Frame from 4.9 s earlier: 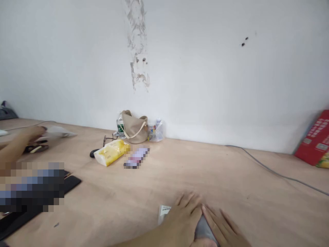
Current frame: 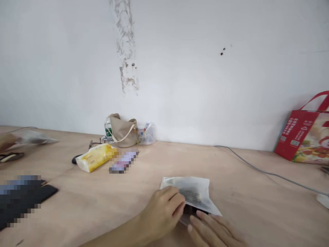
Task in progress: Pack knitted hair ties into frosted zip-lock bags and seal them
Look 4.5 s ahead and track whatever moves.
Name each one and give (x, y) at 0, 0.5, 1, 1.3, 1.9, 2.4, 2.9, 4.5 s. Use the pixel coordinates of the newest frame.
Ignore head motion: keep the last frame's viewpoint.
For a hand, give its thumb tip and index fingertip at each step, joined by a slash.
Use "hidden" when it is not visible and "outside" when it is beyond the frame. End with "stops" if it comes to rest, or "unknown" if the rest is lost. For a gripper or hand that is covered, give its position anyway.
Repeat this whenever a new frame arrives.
frosted zip-lock bag: (190, 197) (187, 196) (183, 201) (185, 201) (190, 186) (196, 210) (197, 205) (185, 179)
left hand: (182, 200)/(182, 211) (167, 179)/(171, 185) (161, 190)/(161, 190) (168, 197)/(161, 209) (172, 184)/(170, 195) (170, 209)/(174, 211) (164, 199)/(168, 205) unknown

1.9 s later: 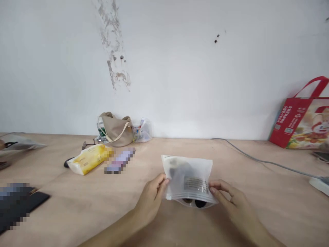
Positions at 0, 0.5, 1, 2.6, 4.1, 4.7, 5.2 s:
frosted zip-lock bag: (188, 180) (195, 204) (195, 199) (182, 174) (185, 176) (185, 177) (192, 179)
left hand: (169, 180)/(168, 192) (168, 206)/(172, 206) (162, 196)/(166, 201) unknown
right hand: (212, 188)/(208, 190) (216, 207)/(209, 199) (220, 198)/(212, 194) (196, 187)/(182, 195) (210, 182)/(218, 194) (207, 176)/(208, 183) (207, 172)/(212, 182)

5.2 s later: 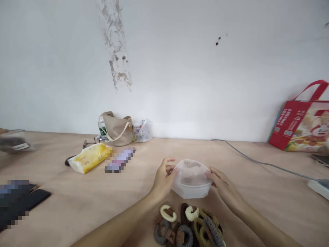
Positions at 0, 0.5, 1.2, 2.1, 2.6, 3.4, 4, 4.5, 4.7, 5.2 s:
frosted zip-lock bag: (192, 178) (190, 191) (186, 189) (186, 189) (186, 189) (186, 189) (180, 185) stops
gray knitted hair tie: (185, 237) (185, 237) (185, 237) (185, 237) (184, 240) (173, 183) stops
gray knitted hair tie: (214, 232) (214, 232) (214, 232) hidden hidden hidden hidden (185, 245) (184, 195) (180, 191)
left hand: (177, 171)/(175, 162) (181, 194)/(183, 175) (162, 196)/(167, 190) (160, 241)/(165, 237) (158, 241)/(164, 240) (165, 183)/(174, 178) stops
right hand: (206, 172)/(211, 182) (199, 189)/(201, 196) (223, 237)/(210, 220) (196, 234)/(192, 234) outside (182, 217)/(180, 225) unknown

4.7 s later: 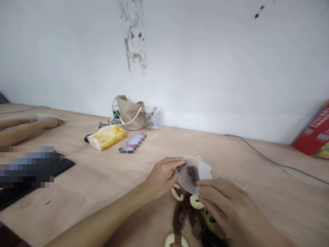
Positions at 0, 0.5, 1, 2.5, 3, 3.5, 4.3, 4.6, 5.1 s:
cream knitted hair tie: (177, 192) (177, 192) (177, 195) (187, 168) (187, 168) (187, 168) hidden hidden hidden
cream knitted hair tie: (176, 242) (176, 242) (176, 242) hidden hidden (184, 223) (194, 167) stops
gray knitted hair tie: (195, 180) (190, 176) (190, 176) (190, 176) (190, 176) hidden hidden hidden hidden
olive knitted hair tie: hidden hidden hidden (223, 202) (224, 194) (195, 176) hidden hidden hidden
olive knitted hair tie: (210, 219) (210, 219) (210, 219) (210, 219) (210, 219) (214, 216) (196, 176) (197, 178) hidden
brown knitted hair tie: (179, 216) (179, 216) (179, 216) (179, 216) (179, 216) (179, 216) (171, 206) (190, 173) hidden
brown knitted hair tie: (196, 222) (196, 222) (196, 222) (196, 222) (196, 222) (196, 222) (196, 222) (192, 214) (191, 174)
left hand: (175, 168)/(188, 163) (177, 169)/(187, 163) (169, 192)/(176, 195) unknown
right hand: (211, 196)/(199, 198) (200, 204)/(194, 210) (203, 179)/(195, 179) (233, 201)/(222, 197) (231, 205)/(226, 209) (224, 217)/(214, 226) (199, 193)/(194, 199) (189, 227)/(190, 218) (209, 180)/(198, 181)

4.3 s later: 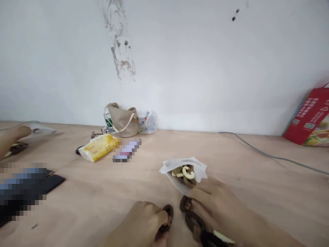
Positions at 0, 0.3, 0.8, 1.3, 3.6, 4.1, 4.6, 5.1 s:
cream knitted hair tie: (223, 237) (223, 237) (223, 237) (223, 237) (223, 237) (223, 237) (223, 237) (225, 222)
olive knitted hair tie: hidden hidden hidden hidden hidden (227, 246) (227, 246) (214, 239)
brown knitted hair tie: (167, 217) (182, 179) hidden hidden hidden hidden hidden hidden
brown knitted hair tie: (195, 224) (191, 222) (186, 180) (185, 184) hidden hidden hidden hidden
brown knitted hair tie: (186, 204) (186, 204) (186, 204) (188, 223) (186, 187) hidden hidden hidden
black knitted hair tie: (230, 224) (230, 224) (230, 224) (232, 222) (195, 175) stops
black knitted hair tie: (212, 240) (212, 240) (212, 240) (212, 240) (218, 244) (181, 177) (174, 178) (174, 178)
black knitted hair tie: hidden hidden (220, 221) (220, 221) (220, 218) (214, 201) (185, 173) (182, 173)
left hand: (159, 236)/(160, 241) (178, 193)/(181, 196) (181, 225)/(183, 230) (184, 230)/(184, 236) outside (181, 196)/(186, 193) (204, 234)/(198, 237) (213, 241)/(201, 240)
right hand: (195, 200)/(190, 206) (188, 237)/(189, 227) (203, 184)/(193, 186) (245, 225)/(229, 217) (230, 217)/(221, 227) (228, 208)/(223, 215) (192, 184)/(181, 182) (230, 222)/(225, 231)

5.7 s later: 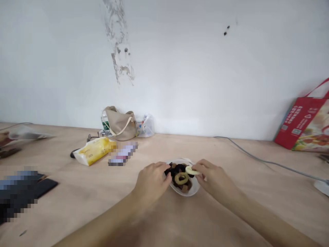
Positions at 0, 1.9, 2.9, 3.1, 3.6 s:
frosted zip-lock bag: (183, 177) (183, 204) (188, 224) (190, 221) (185, 215)
left hand: (167, 172)/(171, 168) (168, 193)/(171, 185) (199, 237)/(193, 194) (197, 235)/(193, 193) outside/(217, 245)

